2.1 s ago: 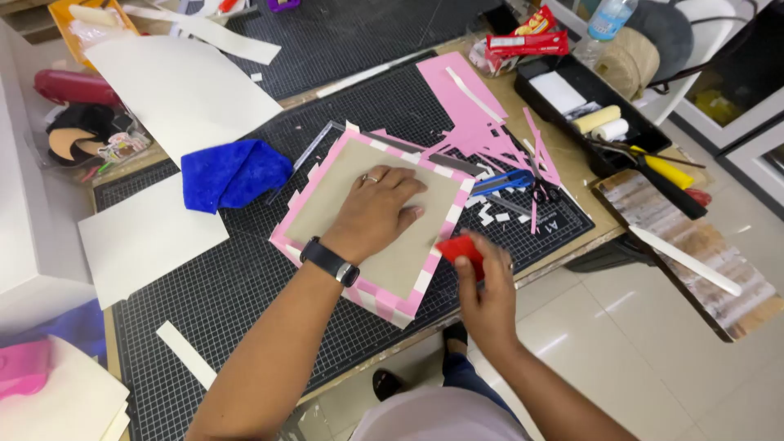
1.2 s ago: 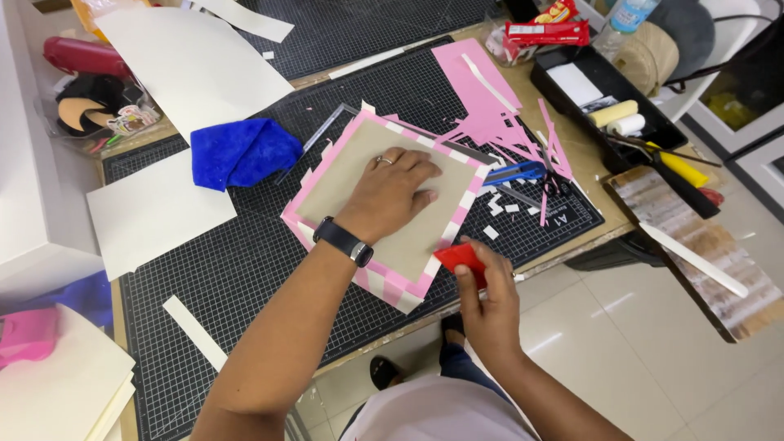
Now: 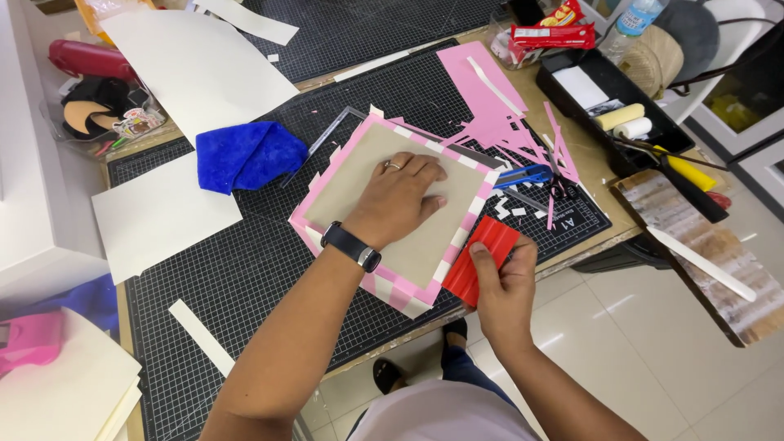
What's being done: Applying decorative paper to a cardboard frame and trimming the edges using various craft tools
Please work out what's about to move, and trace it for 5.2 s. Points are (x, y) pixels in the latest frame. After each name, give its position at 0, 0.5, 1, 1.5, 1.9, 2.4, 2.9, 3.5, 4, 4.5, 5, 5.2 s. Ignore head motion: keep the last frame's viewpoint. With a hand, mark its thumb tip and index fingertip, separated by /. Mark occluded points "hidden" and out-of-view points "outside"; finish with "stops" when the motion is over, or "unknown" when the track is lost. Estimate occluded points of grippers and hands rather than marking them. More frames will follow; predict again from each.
pink and white striped cardboard box: (392, 209) (393, 210) (393, 210) (391, 210) (392, 209) (391, 209) (390, 209) (391, 208) (396, 205) (400, 184) stops
red plastic squeegee: (480, 261) (494, 238) (498, 229) (494, 228) (518, 201) (511, 191) (535, 168) (531, 148) (536, 147) (504, 162) (483, 119) (482, 115)
left hand: (439, 202)/(439, 183) (438, 202)/(440, 182) (439, 203)/(440, 181) (438, 202)/(441, 179) (438, 201)/(441, 179) (436, 203)/(440, 180) (436, 201)/(439, 181) (436, 203)/(439, 180) (438, 204)/(439, 182) (453, 252)/(460, 194) (471, 208)/(451, 177) (469, 208)/(449, 177)
right hand: (484, 246)/(498, 237) (497, 223)/(516, 212) (497, 213)/(517, 204) (498, 214)/(515, 206) (518, 186)/(538, 179) (515, 179)/(532, 174) (534, 155)/(556, 152) (526, 136)/(546, 131) (531, 141)/(532, 139) (499, 167)/(480, 160) (462, 131)/(450, 125) (460, 130)/(447, 123)

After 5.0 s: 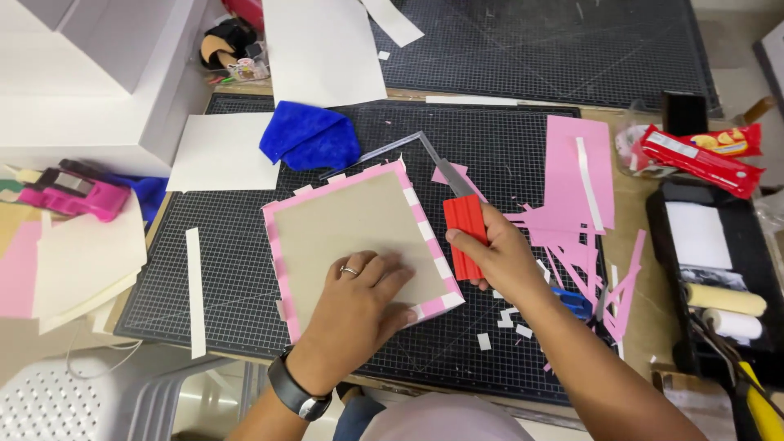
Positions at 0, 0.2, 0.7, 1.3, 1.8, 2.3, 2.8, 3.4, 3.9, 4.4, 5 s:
pink and white striped cardboard box: (361, 255) (362, 255) (363, 255) (360, 257) (359, 256) (357, 255) (363, 257) (339, 261) (345, 263) (355, 263) (353, 264)
red plastic squeegee: (467, 238) (463, 235) (447, 212) (436, 183) (430, 166) (457, 168) (461, 258) stops
left hand: (413, 314)/(411, 273) (413, 313)/(412, 272) (411, 306)/(413, 274) (413, 304)/(412, 276) (412, 303)/(411, 274) (424, 340)/(409, 275) (348, 348)/(339, 266) (300, 262)/(294, 225) (428, 309)/(423, 299) (431, 310)/(430, 306) (434, 312)/(432, 307)
right hand: (451, 234)/(452, 219) (447, 232)/(447, 215) (433, 210)/(436, 183) (419, 181)/(429, 177) (413, 163)/(422, 160) (441, 161)/(449, 162) (422, 169)/(408, 158) (481, 309)/(480, 286) (579, 315)/(585, 311) (470, 324)/(465, 306) (583, 332)/(603, 332)

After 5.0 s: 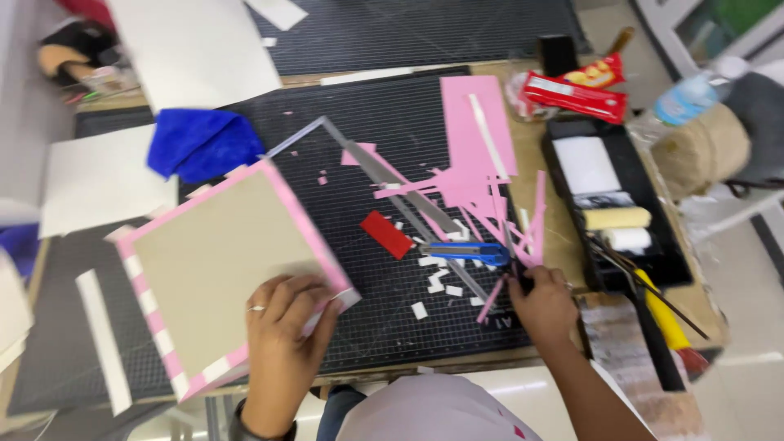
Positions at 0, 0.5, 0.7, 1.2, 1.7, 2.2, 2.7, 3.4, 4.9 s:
pink and white striped cardboard box: (233, 273) (216, 278) (231, 273) (237, 258) (239, 242) (238, 242) (238, 242) hidden (216, 278)
black-handled scissors: (516, 268) (533, 241) (432, 276) (327, 239) (330, 216) (310, 205) (309, 206) (309, 205) (490, 257)
left hand: (337, 301)/(333, 296) (268, 305)/(235, 244) (225, 228)/(186, 181) (215, 161)/(167, 118) (212, 144)/(175, 112) stops
right hand: (510, 280)/(527, 275) (537, 258)/(545, 246) (434, 294)/(432, 268) (320, 265)/(345, 231) (336, 250)/(354, 221) (332, 232)/(341, 206) (335, 232)/(340, 208) (336, 229)/(337, 215) (499, 272)/(499, 265)

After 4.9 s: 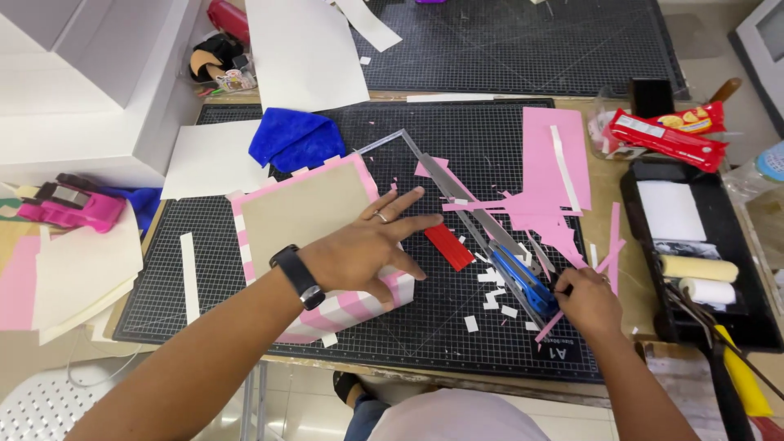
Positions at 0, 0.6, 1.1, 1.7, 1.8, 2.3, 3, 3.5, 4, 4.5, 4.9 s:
pink and white striped cardboard box: (318, 245) (331, 250) (332, 247) (334, 247) (335, 251) (329, 249) (322, 246) stops
long thin brown paintbrush: (737, 353) (737, 353) (737, 339) (727, 251) (743, 251) (768, 224) (760, 221) (492, 240) (480, 245) (478, 253) (485, 243)
left hand: (389, 313)/(420, 277) (416, 284)/(418, 277) (415, 280)/(395, 291) (414, 280)/(410, 280) (415, 280)/(413, 281) (414, 280)/(408, 286) (409, 281)/(412, 288) (412, 284)/(402, 293) (401, 279)/(388, 256) stops
right hand: (561, 299)/(561, 291) outside (773, 366)/(772, 366) (739, 235)/(736, 251) (772, 235)/(765, 245) (757, 212)/(760, 225) outside/(746, 227) (495, 230)/(476, 247) (487, 238)/(472, 259) (488, 246)/(474, 266) (504, 235)/(492, 252)

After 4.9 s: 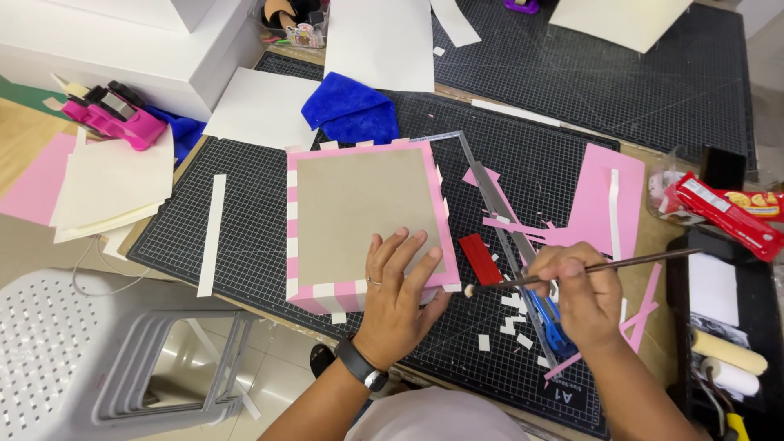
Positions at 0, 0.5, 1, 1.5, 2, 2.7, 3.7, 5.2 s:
pink and white striped cardboard box: (369, 225) (369, 225) (371, 224) (376, 221) (380, 232) (369, 227) (355, 222) (346, 213)
red plastic squeegee: (480, 260) (480, 260) (480, 260) (480, 260) (480, 260) (479, 258) (476, 295) (460, 282)
long thin brown paintbrush: (583, 269) (679, 282) (726, 316) outside outside (783, 417) stops
left hand: (441, 281)/(438, 253) (457, 281)/(405, 205) (456, 280)/(418, 187) (462, 277)/(418, 180) (456, 281)/(425, 182) (449, 269)/(430, 187) (332, 166)/(318, 98) (364, 259)/(401, 216)
right hand: (568, 264)/(548, 278) (685, 270)/(659, 280) (760, 309)/(720, 313) outside outside (491, 285)/(497, 276) (463, 305)/(471, 298) (478, 289)/(463, 272)

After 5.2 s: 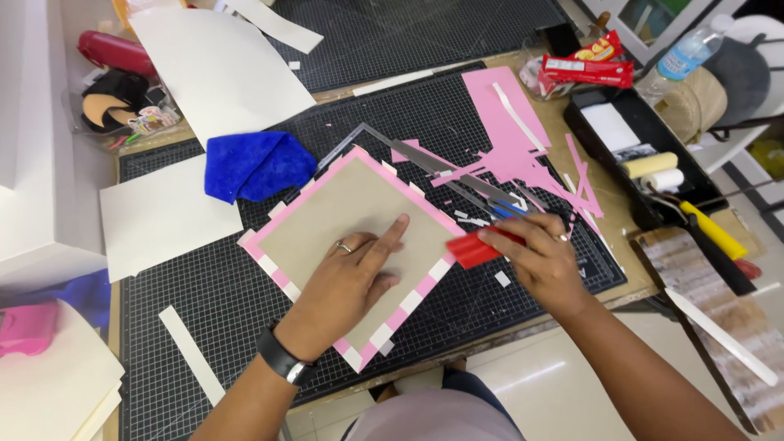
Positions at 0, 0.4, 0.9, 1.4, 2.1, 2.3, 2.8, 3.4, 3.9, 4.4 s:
red plastic squeegee: (483, 245) (503, 248) (494, 246) (499, 244) (497, 236) (501, 235) (488, 233) (503, 239) (498, 239) (496, 236)
right hand: (505, 241)/(483, 236) (504, 257)/(499, 240) (496, 240)/(483, 226) (515, 242)/(510, 235) (506, 234)/(490, 235) (507, 231)/(489, 232) (498, 230)/(480, 229) (487, 229)/(510, 226) stops

